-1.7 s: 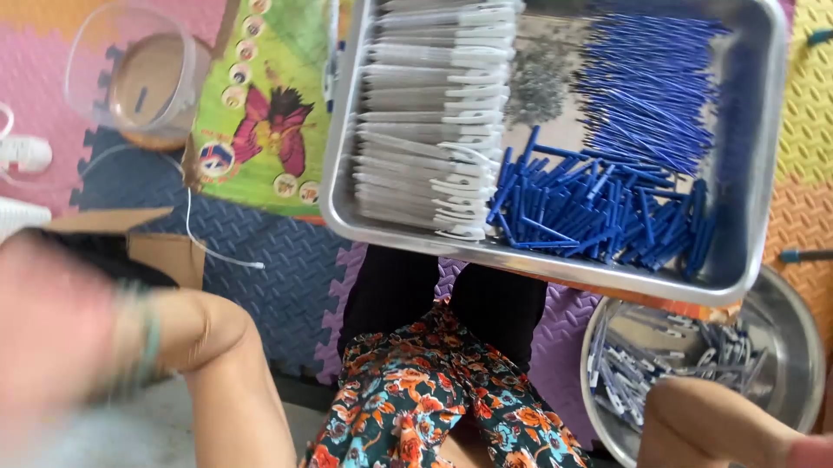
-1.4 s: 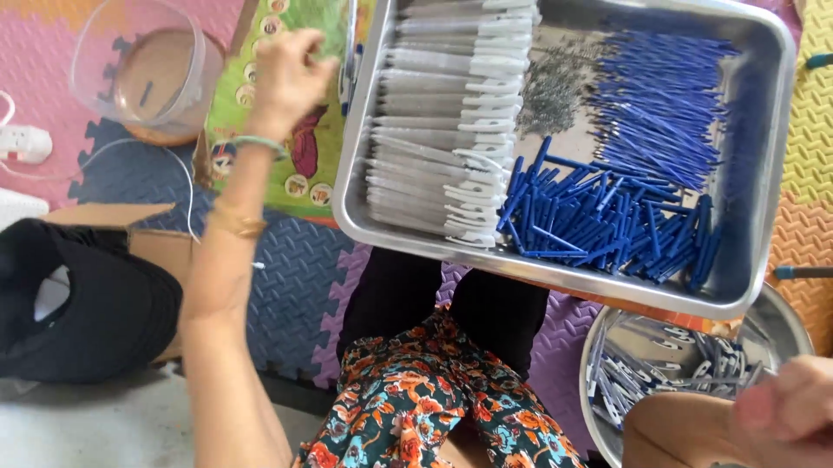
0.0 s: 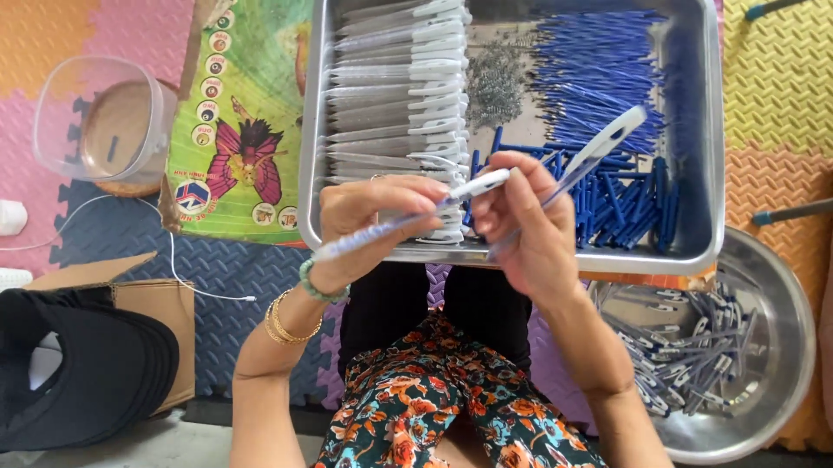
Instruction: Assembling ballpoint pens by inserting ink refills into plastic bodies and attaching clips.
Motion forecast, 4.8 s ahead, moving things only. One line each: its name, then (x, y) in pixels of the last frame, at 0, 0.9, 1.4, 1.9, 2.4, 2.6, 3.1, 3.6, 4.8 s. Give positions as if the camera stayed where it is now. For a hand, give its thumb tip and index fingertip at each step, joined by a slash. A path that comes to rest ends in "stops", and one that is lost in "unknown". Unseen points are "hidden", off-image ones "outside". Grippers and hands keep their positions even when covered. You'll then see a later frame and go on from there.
clear pen with white clip and blue button: (573, 175) (637, 231) (616, 233) (616, 236) (617, 238) (615, 239) (612, 264) (645, 232) (670, 117)
clear pen body with white clip: (406, 218) (471, 197) (475, 201) (479, 204) (478, 207) (479, 205) (478, 206) (473, 215) (462, 266)
blue plastic pen plunger: hidden (492, 130) (498, 135) (505, 140) (508, 141) (507, 140) (508, 131) (518, 143) (559, 168)
left hand: (441, 225)/(428, 212) (470, 210)/(486, 172) (474, 218)/(490, 176) (476, 221)/(493, 181) (479, 219)/(495, 184) (480, 220)/(494, 182) (484, 215)/(491, 177) (477, 221)/(493, 176) (467, 272)/(514, 201)
right hand: (517, 178)/(497, 155) (532, 188)/(528, 205) (499, 204)/(518, 203) (503, 207)/(518, 205) (506, 208)/(520, 202) (504, 205)/(519, 203) (497, 199)/(516, 203) (570, 185)/(532, 214) (601, 135)/(588, 144)

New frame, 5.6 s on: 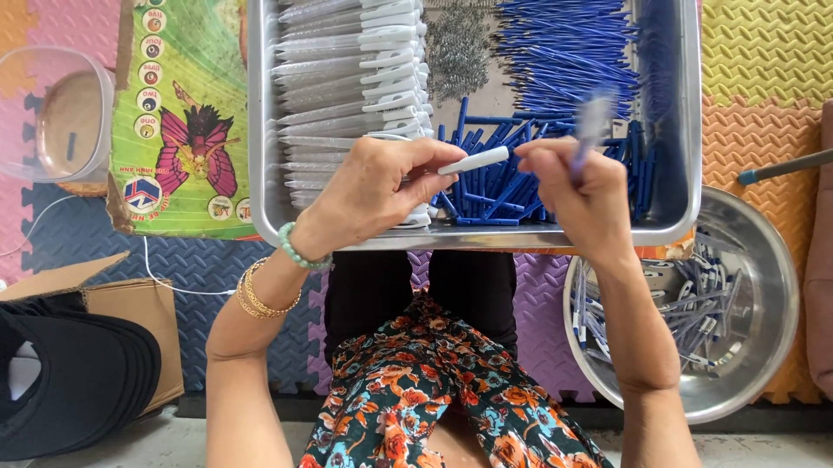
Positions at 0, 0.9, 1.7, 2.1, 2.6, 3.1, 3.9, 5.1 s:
clear pen with white clip and blue button: (588, 134) (593, 124) (665, 130) (681, 130) (667, 131) (669, 121) (612, 90) (564, 252)
clear pen body with white clip: (436, 173) (414, 148) (383, 145) (372, 145) (399, 148) (429, 132) (432, 60) (358, 129)
thin blue ink refill: hidden (513, 158) (534, 154) (535, 154) (545, 159) (560, 147) hidden hidden
left hand: (450, 181)/(470, 159) (444, 141)/(448, 139) (424, 149)/(452, 132) (417, 154)/(434, 134) (465, 158)/(466, 143) (482, 134)/(468, 130) (464, 60)/(449, 65) (364, 145)/(373, 124)
right hand: (536, 152)/(515, 156) (526, 160)/(513, 156) (591, 153)/(584, 161) (602, 153)/(596, 161) (590, 155)/(585, 162) (598, 150)/(598, 147) (617, 121)/(622, 116) (510, 254)/(502, 251)

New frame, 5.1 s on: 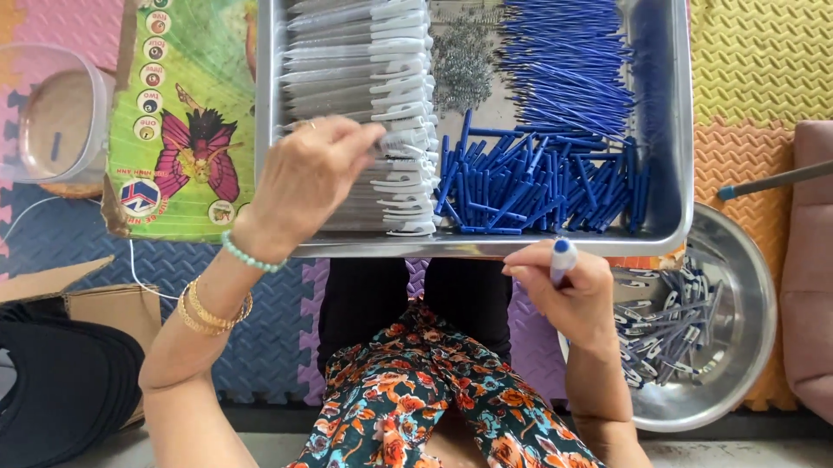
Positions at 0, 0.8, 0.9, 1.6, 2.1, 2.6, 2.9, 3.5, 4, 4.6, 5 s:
clear pen with white clip and blue button: (562, 263) (596, 266) (598, 267) (594, 255) (596, 250) (603, 241) (664, 246) (593, 215) (582, 225) (589, 230) (566, 278)
clear pen body with white clip: hidden hidden hidden hidden (248, 116) (227, 111) (196, 106) (414, 192) (437, 204) (447, 205) (452, 207)
clear pen with white clip and blue button: hidden hidden hidden hidden hidden (232, 95) (221, 114) stops
blue plastic pen plunger: hidden hidden hidden hidden hidden hidden hidden (421, 110) (453, 132) (462, 133) (467, 127)
left hand: (366, 153)/(377, 133) (292, 72)/(312, 46) (246, 57)/(253, 13) (281, 125)/(299, 86) (257, 148)/(265, 130) (226, 143)/(216, 121) (219, 137)/(194, 74) (409, 210)/(434, 167) (435, 217)/(452, 174) (444, 222)/(458, 178) (450, 218)/(459, 174)
right hand: (509, 263)/(502, 260) (545, 270)/(538, 263) (551, 271)/(544, 261) (544, 264)/(539, 254) (547, 261)/(541, 251) (552, 255)/(539, 249) (673, 268)/(589, 254) (486, 216)/(511, 195) (470, 207)/(488, 201) (470, 208)/(489, 202) (462, 213)/(483, 220)

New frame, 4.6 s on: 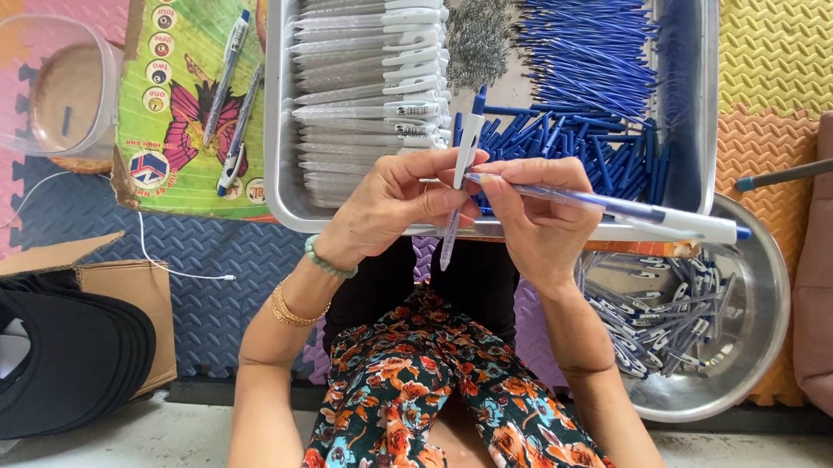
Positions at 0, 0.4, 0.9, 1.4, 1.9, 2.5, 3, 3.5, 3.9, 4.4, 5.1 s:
clear pen with white clip and blue button: (608, 205) (581, 256) (614, 260) (633, 151) (624, 163) (693, 200) (621, 236) (598, 267) (699, 215) (665, 133) (621, 148)
clear pen body with white clip: (461, 179) (464, 182) (464, 196) (472, 227) (472, 228) (473, 207) (474, 204) (474, 201) (474, 209) (479, 221) (487, 216)
blue plastic pen plunger: (479, 103) (484, 98) (506, 114) hidden hidden hidden hidden hidden hidden hidden (554, 161)
left hand: (457, 196)/(473, 152) (463, 193)/(473, 148) (465, 202)/(487, 154) (468, 229)/(503, 176) (466, 234)/(503, 183) (469, 216)/(501, 171) (472, 204)/(498, 161) (476, 209)/(488, 160) (478, 211)/(502, 164) (477, 228)/(506, 182) (485, 230)/(516, 185)
right hand: (485, 182)/(505, 175) (475, 187)/(497, 195) (541, 213)/(518, 211) (536, 153)/(517, 161) (561, 150)/(533, 162) (698, 194)/(595, 175) (506, 193)/(528, 198) (496, 191)/(513, 203) (604, 150)/(552, 156) (552, 138)/(538, 146) (561, 134)/(583, 168)

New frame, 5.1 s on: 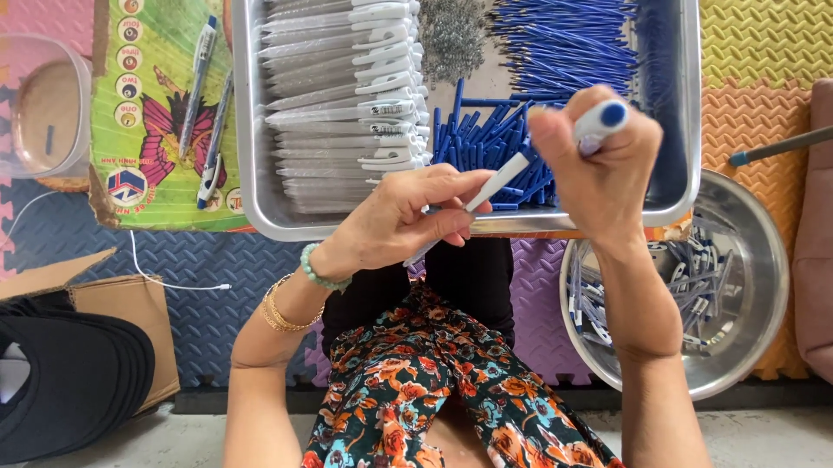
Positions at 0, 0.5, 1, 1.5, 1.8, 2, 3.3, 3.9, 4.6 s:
clear pen with white clip and blue button: (596, 129) (603, 97) (595, 135) (578, 122) (626, 113) (646, 114) (674, 50) (628, 34) (603, 114)
clear pen body with white clip: (466, 211) (436, 222) (439, 210) (441, 131) (400, 100) (385, 106) (409, 65) (439, 39) outside
left hand: (465, 224)/(492, 176) (437, 229)/(467, 178) (442, 218)/(462, 183) (492, 151)/(491, 145) (455, 115)/(463, 112) (428, 114)/(446, 103) (443, 43)/(437, 61) (460, 28)/(452, 35) (361, 2)/outside
right hand: (534, 119)/(560, 152) (586, 121)/(585, 132) (577, 144)/(581, 116) (527, 145)/(487, 146) (549, 150)/(524, 145) (561, 151)/(541, 145) (620, 61)/(610, 72) (616, 51)/(618, 60) (582, 121)/(598, 133)

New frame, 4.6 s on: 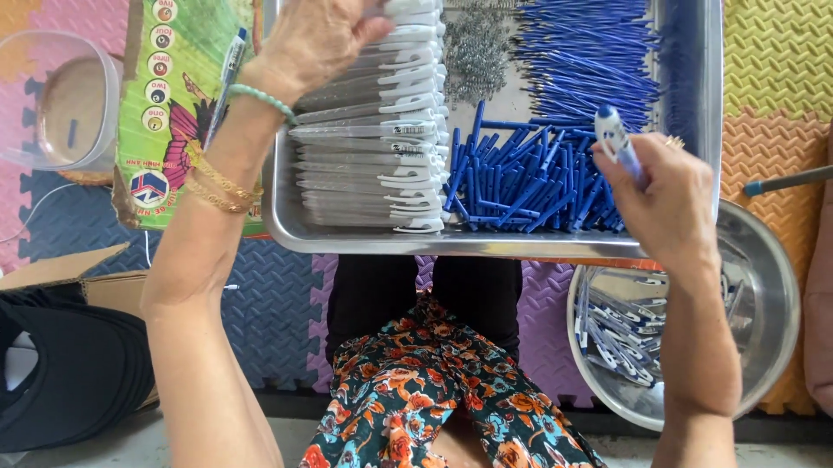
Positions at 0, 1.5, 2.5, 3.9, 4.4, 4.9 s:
clear pen with white clip and blue button: (621, 148) (673, 213) (624, 242) (590, 223) (536, 302) (610, 155)
clear pen with white clip and blue button: (225, 86) (223, 93) (374, 164) (448, 199) (444, 217) (450, 244)
blue plastic pen plunger: (242, 34) (236, 40) (382, 76) (472, 127) (482, 139) (522, 148)
left hand: (392, 25)/(386, 14) (230, 113)/(219, 73) (381, 175)/(391, 148) (448, 222)/(452, 176) (452, 231)/(460, 186) (456, 256)/(485, 193)
right hand: (600, 153)/(615, 166) (594, 212)/(581, 208) (522, 223)/(517, 218) (472, 199)/(493, 195) (466, 228)/(470, 234) (517, 175)/(496, 180)

